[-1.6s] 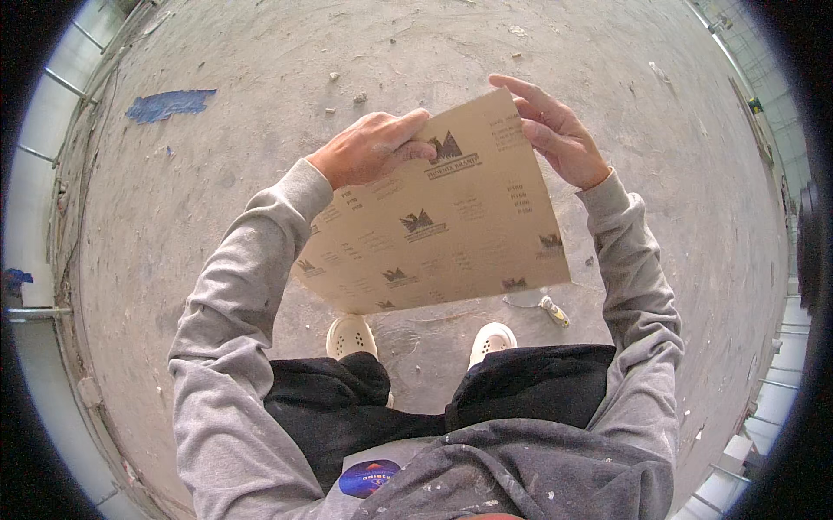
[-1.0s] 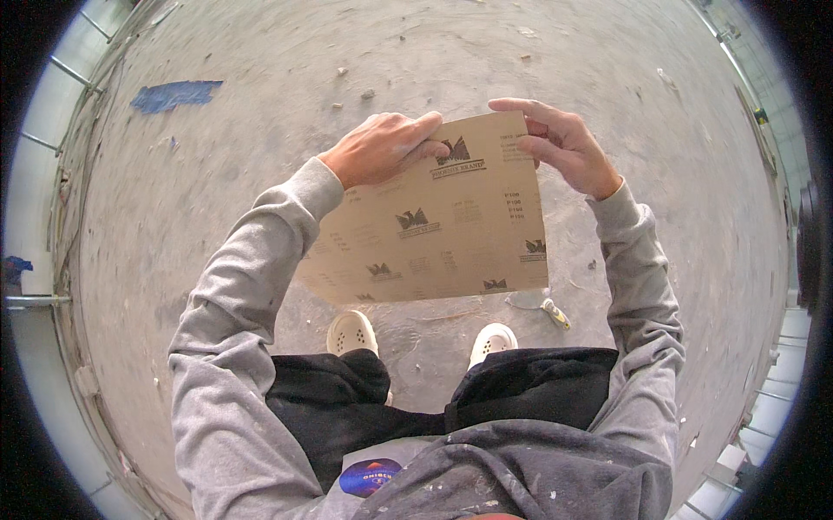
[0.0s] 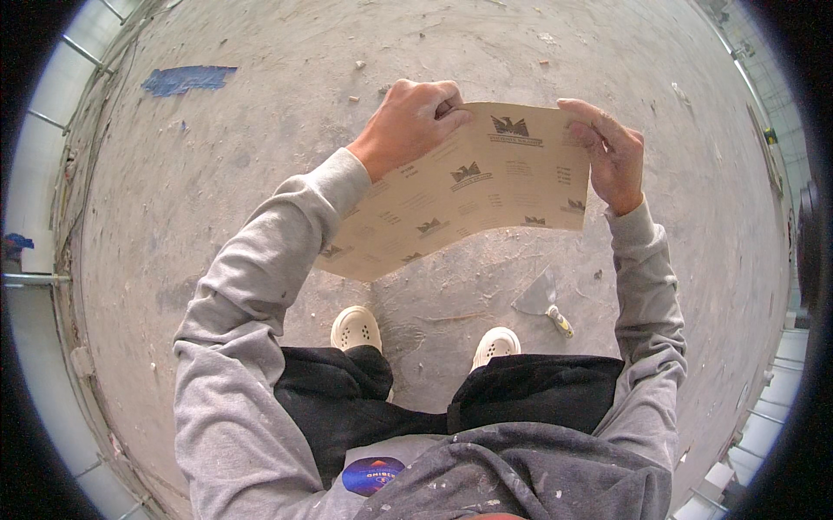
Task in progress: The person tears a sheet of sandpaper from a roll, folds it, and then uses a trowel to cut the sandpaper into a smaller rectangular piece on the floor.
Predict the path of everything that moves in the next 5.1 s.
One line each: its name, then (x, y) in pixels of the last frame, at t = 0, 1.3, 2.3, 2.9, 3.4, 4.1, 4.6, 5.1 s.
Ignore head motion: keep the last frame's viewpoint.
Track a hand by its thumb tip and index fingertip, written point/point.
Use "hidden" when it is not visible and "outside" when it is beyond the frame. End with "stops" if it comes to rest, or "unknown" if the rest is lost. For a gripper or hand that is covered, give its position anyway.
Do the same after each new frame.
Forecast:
large sandpaper sheet, maroon with tan backing: (462, 179) (472, 169) (411, 168) (413, 169) (410, 146) (421, 80) (398, 93) (481, 206)
small worn sandpaper piece: hidden hidden (498, 128) (494, 129) (498, 112) (481, 206) (413, 371) (413, 371)
left hand: (468, 117)/(455, 117) (466, 101)/(468, 96) (450, 68)/(462, 56) (450, 72)/(459, 59) (436, 47)/(442, 35) (359, 8)/(367, 2) (366, 27)/(375, 23) (473, 89)/(481, 86)
right hand: (577, 121)/(561, 103) (583, 114)/(570, 102) (507, 199)/(500, 177) (502, 198)/(491, 178) (519, 192)/(516, 147) (542, 304)/(536, 279) (451, 331)/(431, 303) (509, 193)/(488, 133)

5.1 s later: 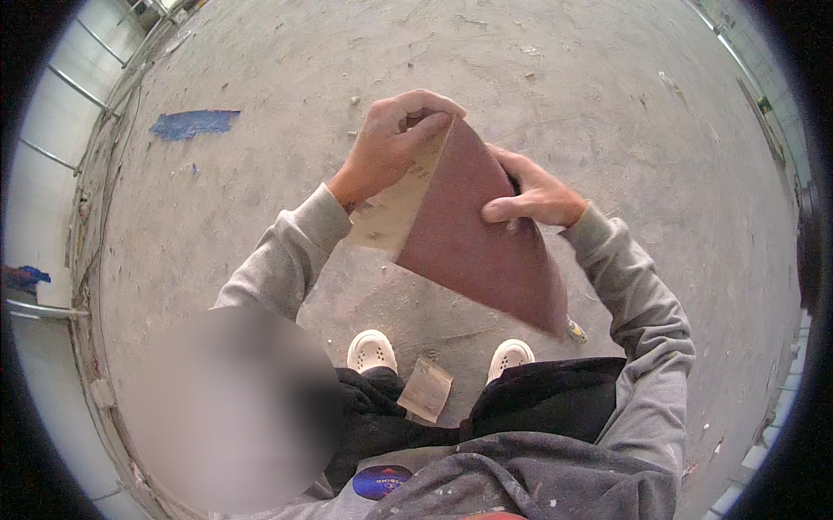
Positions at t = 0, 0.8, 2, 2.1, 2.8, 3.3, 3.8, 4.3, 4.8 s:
large sandpaper sheet, maroon with tan backing: (462, 221) (458, 224) (391, 243) (388, 245) (379, 247) stops
left hand: (445, 116)/(454, 111) (461, 171)/(460, 158) (412, 203)/(413, 194) (414, 209)/(417, 199) (414, 237)/(416, 208) stops
right hand: (489, 206)/(469, 153) (529, 126)/(515, 124) (422, 229)/(434, 203) (412, 241)/(426, 213) (409, 251)/(422, 218) unknown

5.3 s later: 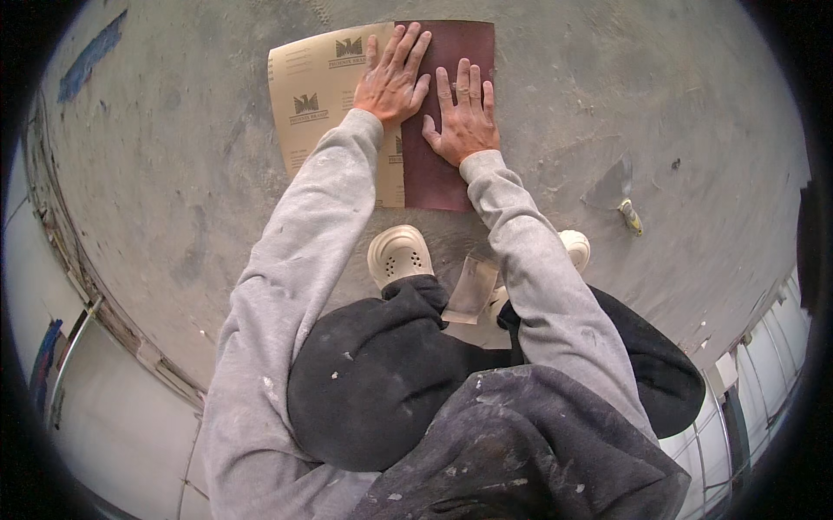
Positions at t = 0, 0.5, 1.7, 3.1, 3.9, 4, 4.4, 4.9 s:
putty knife with yellow-grey handle: (621, 200) (621, 200) (621, 200) (634, 227) (504, 232) (505, 230) (516, 226) (547, 221)
left hand: (434, 77)/(430, 34) (436, 76)/(429, 35) (433, 74)/(429, 34) (472, 110)/(448, 53) (476, 112)/(475, 68) stops
right hand: (429, 119)/(444, 70) (490, 64)/(490, 51) (479, 141)/(488, 167) (595, 198)/(601, 189) (476, 214)/(482, 206) (478, 213)/(485, 205) (494, 209)/(499, 200) (499, 191)/(503, 183)

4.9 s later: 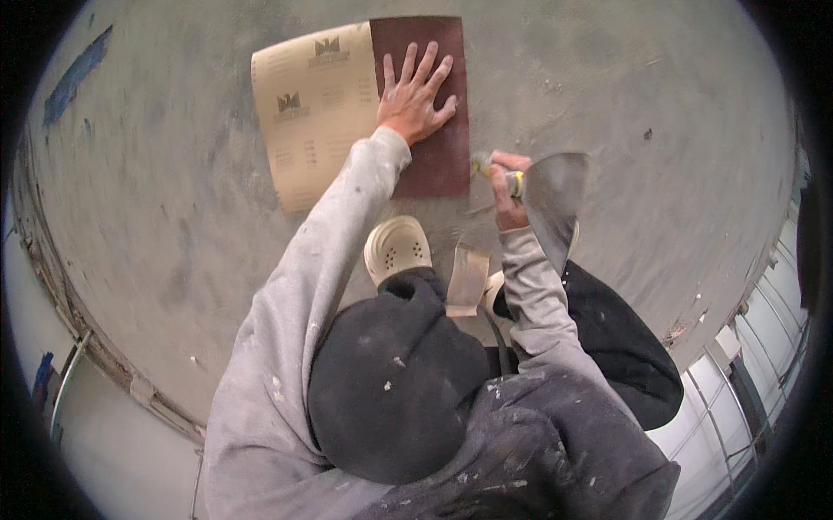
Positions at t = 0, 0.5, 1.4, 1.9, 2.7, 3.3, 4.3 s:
putty knife with yellow-grey handle: (536, 190) (504, 205) (514, 173) (541, 168) (530, 219) (533, 205) (513, 156)
right hand: (485, 169)/(487, 161) (475, 189)/(476, 177) (475, 155)/(476, 147) (483, 148)/(487, 137) (497, 199)/(495, 196) (502, 187)/(495, 187) (497, 146)/(492, 142)

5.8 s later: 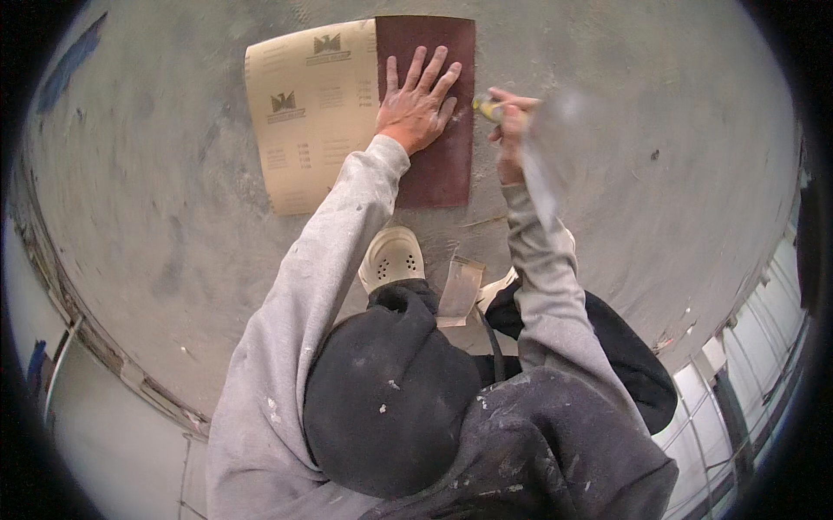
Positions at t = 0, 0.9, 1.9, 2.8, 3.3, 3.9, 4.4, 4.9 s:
putty knife with yellow-grey handle: (536, 127) (526, 82) (528, 56) (543, 41) (532, 20) (538, 44) (526, 42) (541, 81)
right hand: (507, 104)/(505, 98) (514, 70)/(509, 63) (498, 38)/(499, 34) (513, 9)/(507, 10) (504, 2)/outside (506, 17)/(498, 15) (508, 27)/(502, 26) (514, 55)/(508, 51)

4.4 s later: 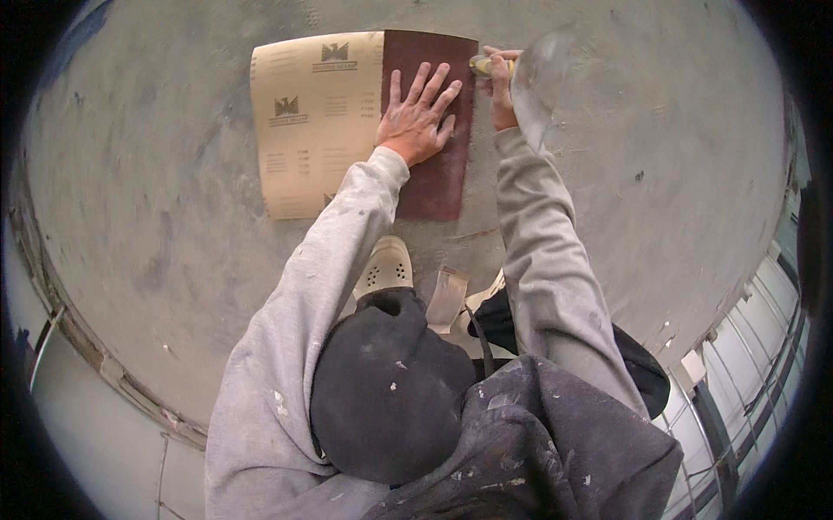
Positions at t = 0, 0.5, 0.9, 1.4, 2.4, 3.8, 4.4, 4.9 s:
putty knife with yellow-grey handle: (526, 75) (536, 113) (534, 128) (523, 143) (530, 202) (508, 226) (509, 239) (578, 193)
right hand: (511, 60)/(504, 57) (514, 88)/(507, 82) (505, 102)/(502, 97) (505, 124)/(500, 120) (503, 172)/(499, 166) (490, 209)/(486, 203) (483, 223)/(479, 217) (562, 174)/(559, 168)

